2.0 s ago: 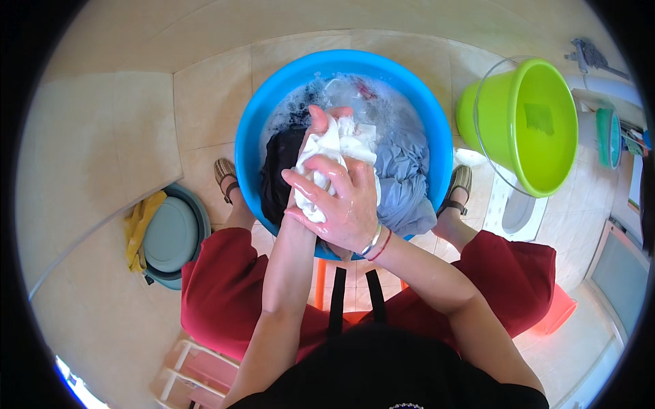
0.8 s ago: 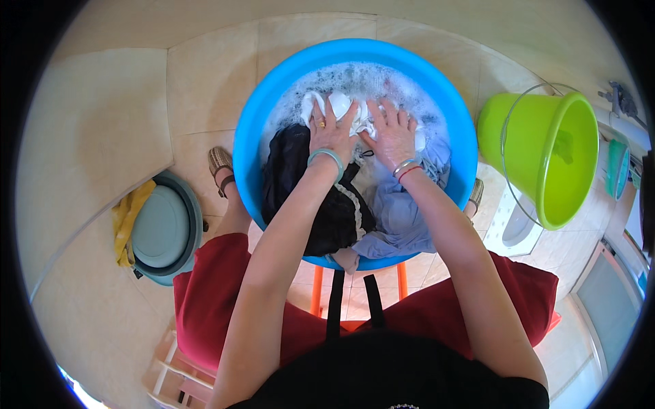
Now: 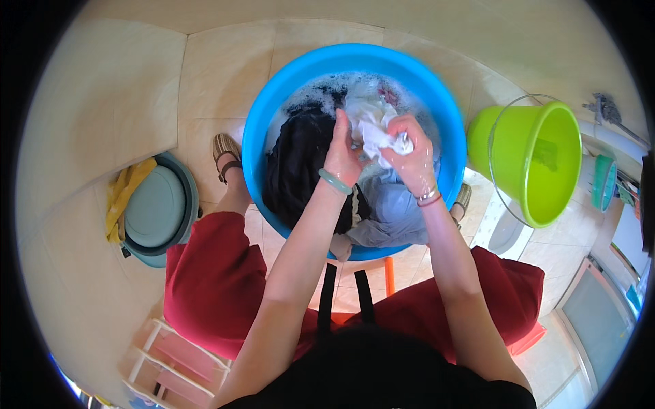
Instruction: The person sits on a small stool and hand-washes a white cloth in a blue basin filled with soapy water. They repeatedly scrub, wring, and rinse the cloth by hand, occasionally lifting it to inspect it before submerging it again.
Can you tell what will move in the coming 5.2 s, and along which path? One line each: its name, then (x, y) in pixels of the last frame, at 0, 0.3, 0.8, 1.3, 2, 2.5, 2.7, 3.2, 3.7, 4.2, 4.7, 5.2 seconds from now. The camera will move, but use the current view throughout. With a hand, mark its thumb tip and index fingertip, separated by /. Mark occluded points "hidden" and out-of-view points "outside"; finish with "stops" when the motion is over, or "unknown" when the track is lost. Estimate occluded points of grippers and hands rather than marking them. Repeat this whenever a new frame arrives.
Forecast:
plain white cloth: (377, 133) (401, 188) (424, 192) (406, 215) (421, 210) (451, 262) (442, 284) (408, 284) (384, 275) (386, 237) (392, 198) (470, 198)
left hand: (346, 113)/(362, 111) (374, 149)/(392, 146) (412, 180)/(427, 166) (428, 195)/(389, 115) (451, 211)/(429, 185) (459, 272)/(490, 286) (446, 299)/(468, 314) (406, 324)/(418, 331) (393, 304)/(388, 307) (390, 276)/(403, 282) (339, 137)/(368, 133) (465, 180)/(464, 148)
right hand: (381, 148)/(392, 138) (425, 203)/(428, 183) (470, 155)/(427, 129) (417, 197)/(414, 160) (481, 180)/(452, 163) (491, 197)/(450, 184) (485, 196)/(436, 195) (383, 252)/(383, 279) (341, 238)/(360, 264) (382, 175)/(363, 206) (452, 187)/(430, 155) (549, 174)/(499, 146)

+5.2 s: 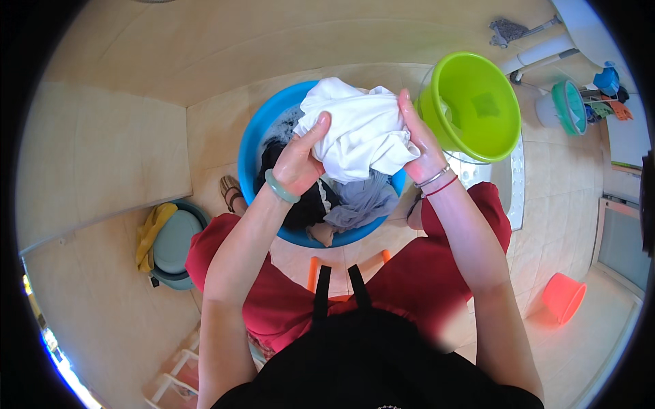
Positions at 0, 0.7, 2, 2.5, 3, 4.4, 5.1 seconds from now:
plain white cloth: (356, 131) (395, 122) (297, 142) (288, 181) (336, 177) (347, 146) (397, 156)
left hand: (323, 112)/(341, 106) (322, 83)/(365, 84) (251, 45)/(285, 63) (225, 85)/(277, 106) (285, 91)/(313, 111) (209, 84)/(204, 70) (291, 141)/(298, 142)
right hand: (407, 90)/(372, 97) (463, 92)/(424, 87) (399, 104)/(394, 96) (223, 237)/(252, 226) (291, 81)/(322, 104) (455, 54)/(405, 44) (538, 62)/(490, 51)

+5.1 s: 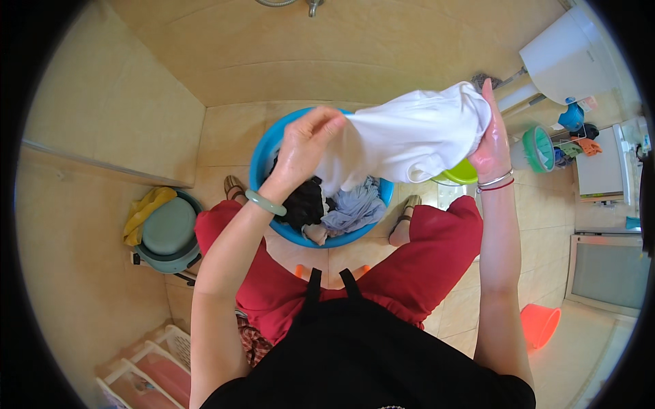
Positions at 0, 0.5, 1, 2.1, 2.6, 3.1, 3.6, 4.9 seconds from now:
plain white cloth: (404, 135) (358, 131) (340, 145) (369, 143) (398, 122) (411, 113) (378, 140) (431, 142)
left hand: (341, 118)/(342, 122) (334, 61)/(343, 73) (323, 79)/(336, 102) (329, 96)/(361, 105) (350, 162)/(346, 137) (376, 151)/(366, 135) (357, 113)/(376, 111) (366, 148)/(368, 145)
right hand: (483, 86)/(457, 83) (416, 105)/(418, 107) (335, 148)/(342, 137) (396, 82)/(386, 96) (447, 62)/(413, 61) (472, 63)/(427, 54) (417, 135)/(382, 129) (404, 147)/(404, 142)

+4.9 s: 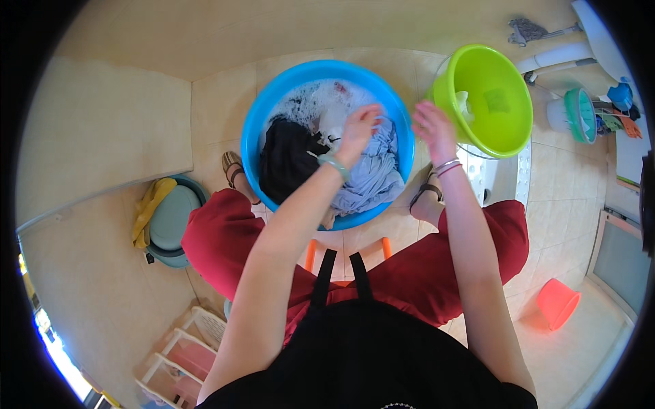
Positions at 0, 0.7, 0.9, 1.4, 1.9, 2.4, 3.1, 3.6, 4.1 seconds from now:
white garment with dark print: (333, 121) (339, 137) (342, 129) (347, 129) (317, 109) (320, 124) (325, 160) (340, 132) (317, 114)
left hand: (376, 112)/(379, 106) (341, 149)/(328, 138) (346, 149)/(340, 143) (343, 122)/(340, 124) (291, 66)/(292, 61) (302, 103)/(307, 97) (312, 193)/(310, 188) (312, 159)/(312, 140) (282, 98)/(287, 83)
right hand: (426, 109)/(425, 101) (365, 182)/(370, 171) (357, 186)/(366, 179) (350, 149)/(359, 128) (399, 79)/(371, 71) (363, 126)/(357, 123) (356, 165)/(362, 150) (376, 97)/(363, 101) (366, 123)/(375, 111)

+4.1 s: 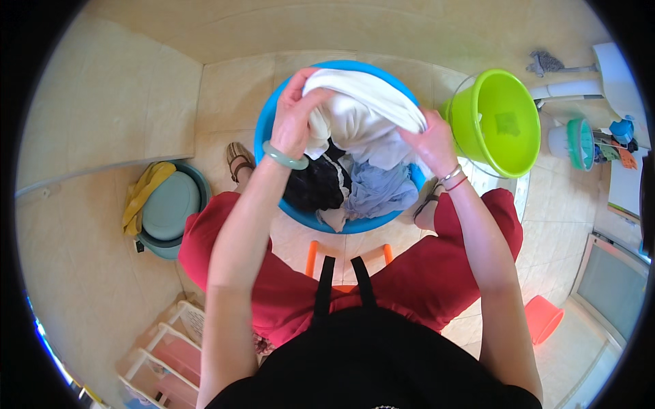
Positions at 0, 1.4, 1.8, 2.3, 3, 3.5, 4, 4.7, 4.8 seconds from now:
white garment with dark print: (361, 115) (361, 153) (377, 152) (359, 115) (346, 158) (347, 161) (359, 155) (358, 153) (354, 149)
left hand: (327, 91)/(332, 76) (350, 128)/(353, 138) (340, 124)/(353, 123) (286, 66)/(323, 71) (339, 195)/(335, 187) (339, 164)/(333, 152) (337, 120)/(352, 121) (333, 102)/(354, 100) (328, 94)/(354, 96)
right hand: (400, 130)/(407, 119) (361, 112)/(365, 126) (334, 134)/(342, 139) (418, 94)/(410, 112) (359, 189)/(363, 183) (377, 147)/(374, 148) (391, 153)/(391, 145) (348, 161)/(334, 134) (352, 154)/(340, 134)

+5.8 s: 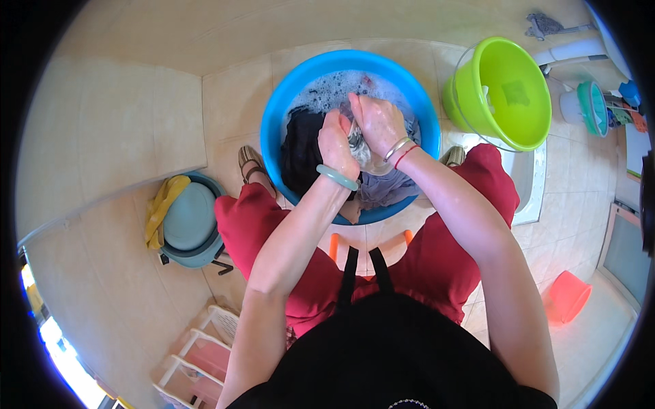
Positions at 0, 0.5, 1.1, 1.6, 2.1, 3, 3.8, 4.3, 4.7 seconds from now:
white garment with dark print: (366, 148) (365, 150) (364, 150) (362, 144) (337, 120) (331, 121) (358, 138) (358, 142) (344, 133)
left hand: (337, 113)/(337, 128) (339, 116)/(342, 130) (333, 116)/(337, 128) (319, 105)/(334, 126) (338, 97)/(336, 93) (272, 99)/(291, 86) (333, 101)/(347, 102) (340, 112)/(353, 115) (319, 114)/(330, 126)
right hand: (352, 105)/(360, 108) (349, 105)/(359, 115) (348, 109)/(357, 113) (359, 103)/(368, 112) (355, 127)/(357, 93) (370, 125)/(367, 113) (345, 95)/(352, 104) (343, 102)/(354, 107) (319, 143)/(326, 142)

